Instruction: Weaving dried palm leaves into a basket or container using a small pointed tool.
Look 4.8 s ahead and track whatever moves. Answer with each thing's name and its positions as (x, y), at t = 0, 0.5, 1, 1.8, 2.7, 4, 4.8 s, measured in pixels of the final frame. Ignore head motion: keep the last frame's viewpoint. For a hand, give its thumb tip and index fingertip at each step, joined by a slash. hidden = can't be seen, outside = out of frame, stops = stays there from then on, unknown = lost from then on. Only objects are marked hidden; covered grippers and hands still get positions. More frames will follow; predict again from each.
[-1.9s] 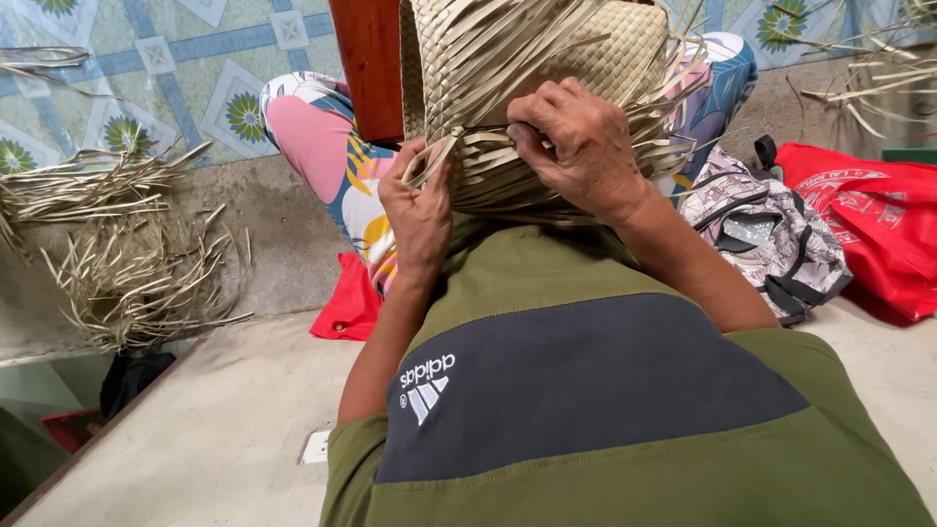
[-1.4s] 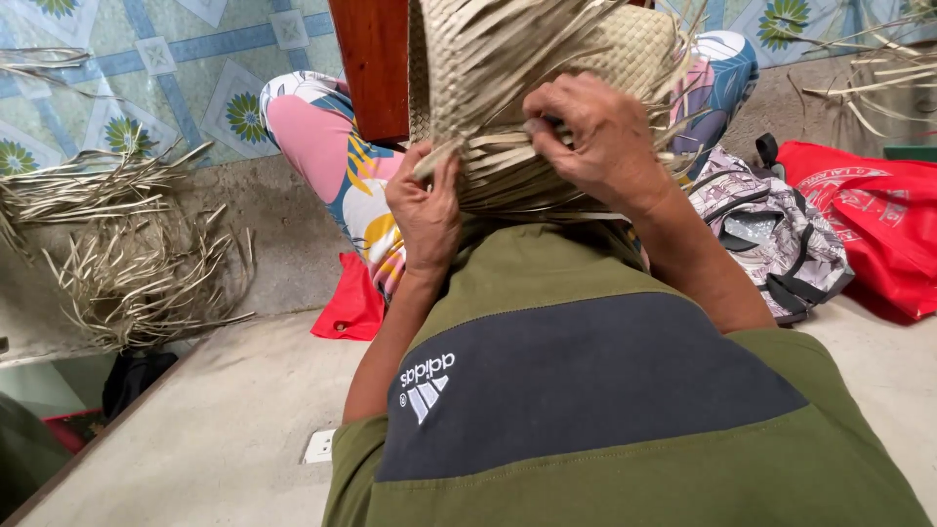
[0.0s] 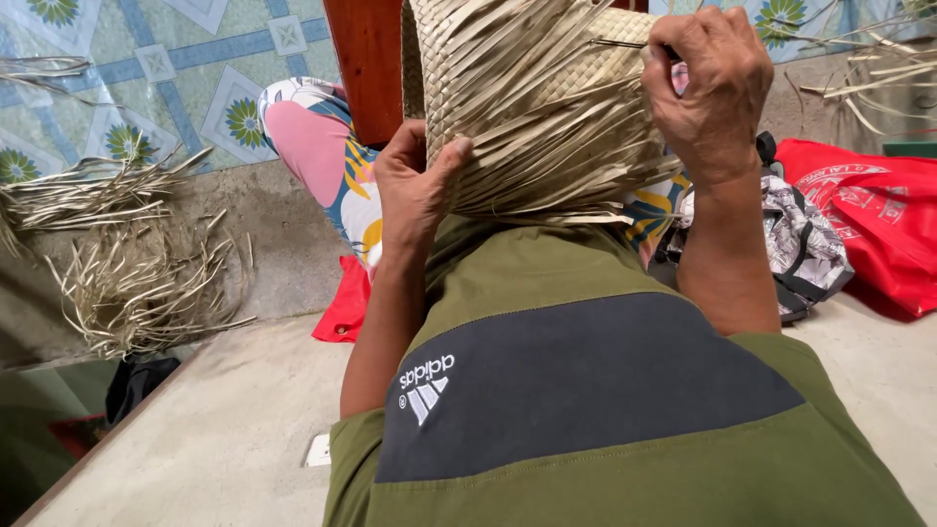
woven palm leaf basket: (527, 100) (526, 98) (527, 100) (506, 110) (512, 109) (512, 114) (503, 109)
small pointed metal tool with black handle: (638, 45) (644, 35) (663, 42) (492, 139) (467, 143) (424, 155) (500, 114)
left hand: (463, 146)/(452, 139) (456, 143)/(457, 148) (459, 146)/(446, 148) (433, 156)/(440, 183) (434, 150)/(442, 168) (462, 168)/(461, 170) (423, 153)/(437, 149)
right hand: (656, 45)/(652, 43) (656, 33)/(658, 36) (680, 46)/(678, 39) (505, 106)/(510, 107) (475, 117)/(473, 113) (448, 151)/(423, 142) (513, 101)/(517, 101)

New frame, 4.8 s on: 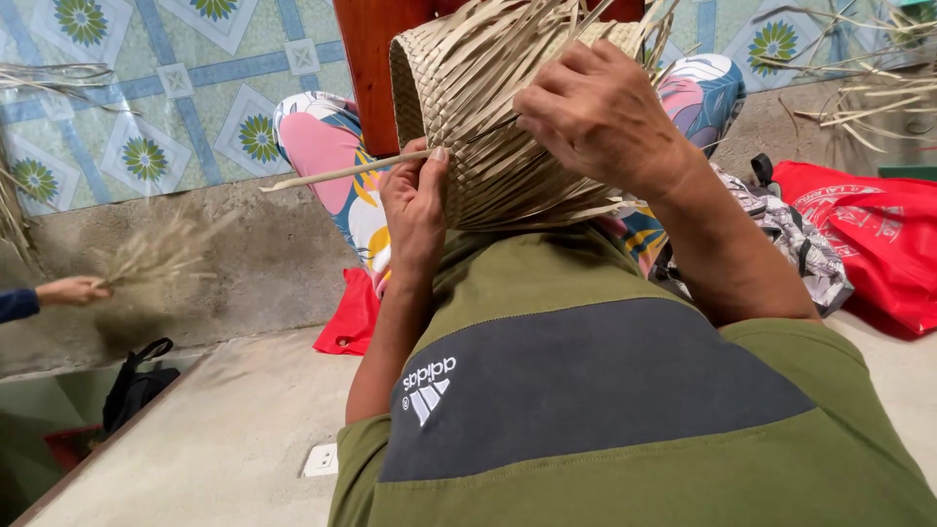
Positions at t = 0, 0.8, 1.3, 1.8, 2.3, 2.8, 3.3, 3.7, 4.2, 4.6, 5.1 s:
small pointed metal tool with black handle: (515, 119) (516, 115) (513, 116) (497, 125) (503, 118) (503, 113) (496, 125) (467, 145) stops
left hand: (439, 155)/(452, 152) (442, 162)/(453, 155) (441, 160)/(452, 154) (439, 159)/(436, 144) (431, 160)/(429, 144) (432, 154)/(428, 143) (439, 156)/(439, 147) (441, 169)/(437, 147) (411, 198)/(408, 183) (425, 192)/(432, 189) (431, 176)/(425, 177)
right hand: (528, 106)/(532, 107) (522, 87)/(536, 101) (516, 92)/(524, 101) (512, 113)/(521, 111) (515, 95)/(535, 105) (507, 90)/(529, 103) (506, 112)/(511, 109) (472, 136)/(480, 132) (467, 143)/(475, 139) stops

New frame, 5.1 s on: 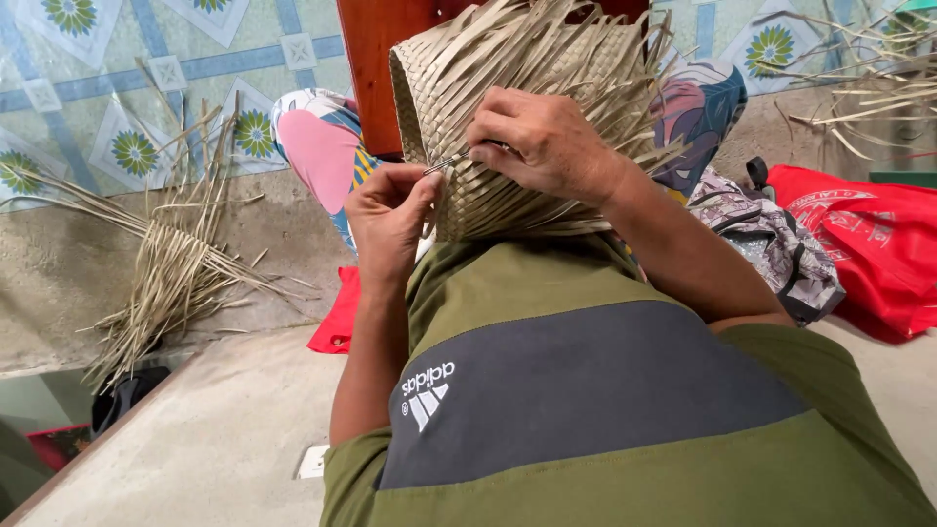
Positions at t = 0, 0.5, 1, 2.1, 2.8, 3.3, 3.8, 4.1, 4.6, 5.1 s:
small pointed metal tool with black handle: (466, 154) (467, 156) (478, 147) (485, 140) (514, 113) (518, 107) (569, 73) (632, 55) (636, 59) (648, 48)
left hand: (434, 179)/(428, 180) (434, 168)/(411, 169) (435, 155)/(429, 165) (444, 159)/(440, 154) (450, 159)/(452, 153) (455, 160)/(455, 150) (446, 165)/(442, 157) (448, 172)/(445, 155) (465, 151)/(460, 139) (423, 145)/(449, 155)
right hand: (476, 148)/(481, 144) (471, 152)/(479, 148) (495, 137)/(493, 136) (495, 135)/(490, 126) (511, 113)/(511, 119) (523, 118)/(516, 118) (582, 59)/(578, 68) (648, 50)/(645, 49) (648, 50)/(647, 54) (661, 50)/(657, 44)

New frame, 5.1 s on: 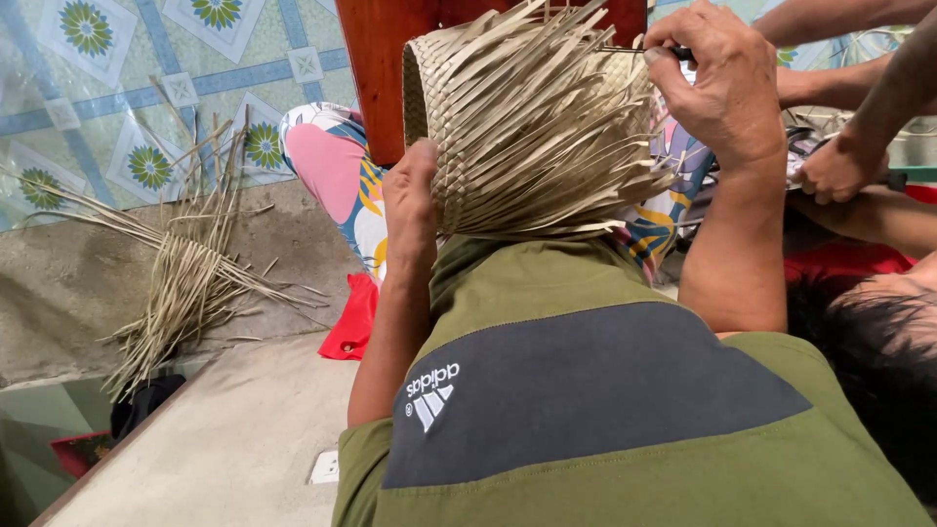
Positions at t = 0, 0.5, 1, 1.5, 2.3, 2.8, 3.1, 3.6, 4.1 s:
woven palm leaf basket: (527, 126) (526, 126) (520, 133) (511, 133) (513, 136) (511, 139) (511, 136) (518, 142) (521, 144)
small pointed metal tool with black handle: (644, 51) (595, 108) (523, 126) (491, 152) (492, 147) (493, 144) (487, 140) (486, 141) (474, 160)
left hand: (423, 152)/(450, 161) (459, 166)/(459, 169) (475, 179)/(477, 163) (458, 181)/(454, 164) (434, 167)/(444, 164) (428, 168)/(437, 169) (429, 168)/(437, 166) (435, 170)/(444, 169) (447, 179)/(453, 168)
right hand: (657, 53)/(653, 47) (563, 126)/(563, 126) (529, 125)/(524, 108) (510, 141)/(515, 132) (476, 161)/(460, 149) (504, 131)/(512, 130) (503, 126)/(513, 129) (494, 137)/(505, 140) (472, 159)/(482, 152)

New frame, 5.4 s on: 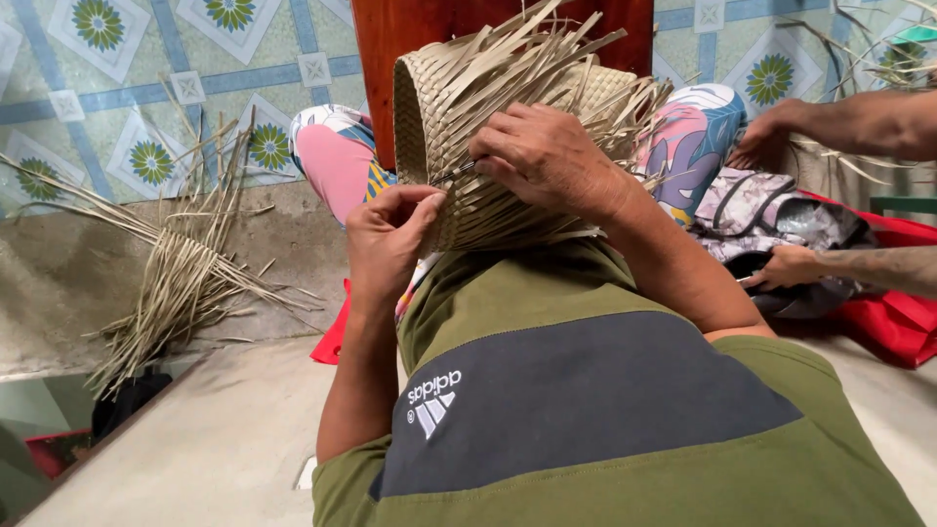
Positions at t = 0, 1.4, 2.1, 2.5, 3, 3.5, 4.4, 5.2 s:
woven palm leaf basket: (518, 143) (522, 149) (510, 148) (510, 141) (507, 140) (501, 141) (514, 146) (499, 145)
small pointed metal tool with black handle: (467, 168) (470, 169) (483, 162) (477, 155) (472, 159) (567, 81) (710, 60) (476, 165)
left hand: (440, 204)/(440, 197) (453, 178)/(443, 182) (434, 176)/(430, 183) (452, 226)/(428, 180) (434, 190)/(429, 182) (430, 197)/(428, 187) (439, 174)/(444, 179) (445, 186)/(438, 161)
right hand: (472, 162)/(482, 155) (478, 168)/(479, 162) (502, 153)/(490, 155) (500, 147)/(488, 148) (493, 145)/(490, 147) (574, 71)/(583, 95) (730, 51)/(709, 56) (488, 158)/(487, 154)

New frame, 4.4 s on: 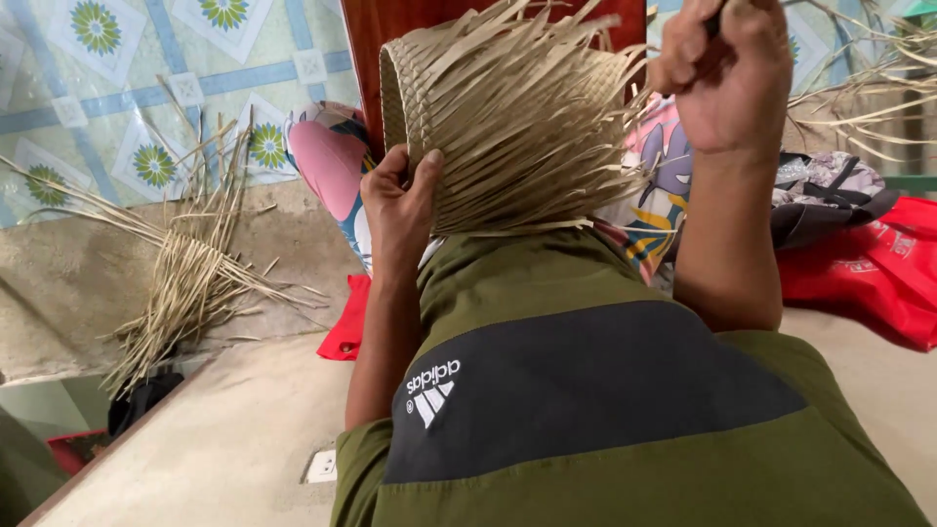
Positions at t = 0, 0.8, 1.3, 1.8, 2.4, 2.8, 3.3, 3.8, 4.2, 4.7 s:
woven palm leaf basket: (509, 126) (494, 126) (494, 126) (492, 125) (494, 127) (496, 127) (489, 129) stops
small pointed metal tool with black handle: (713, 23) (471, 146) (456, 210) (485, 130) (480, 134) (453, 141) (445, 147) (442, 157) (450, 156) (457, 154)
left hand: (433, 158)/(438, 162) (439, 169)/(431, 144) (459, 159)/(441, 150) (417, 154)/(421, 145) (421, 157)/(432, 146) (431, 161)/(437, 144) (426, 186)/(428, 172) (414, 200)/(412, 184) (420, 179)/(416, 176) (421, 167)/(405, 168)
right hand: (734, 12)/(712, 19) (483, 139)/(482, 135) (452, 220)/(455, 197) (502, 120)/(497, 114) (495, 124)/(498, 125) (465, 133)/(472, 131) (468, 134)/(470, 138) (462, 146)/(459, 146) (469, 150)/(467, 147) (470, 151)/(468, 147)

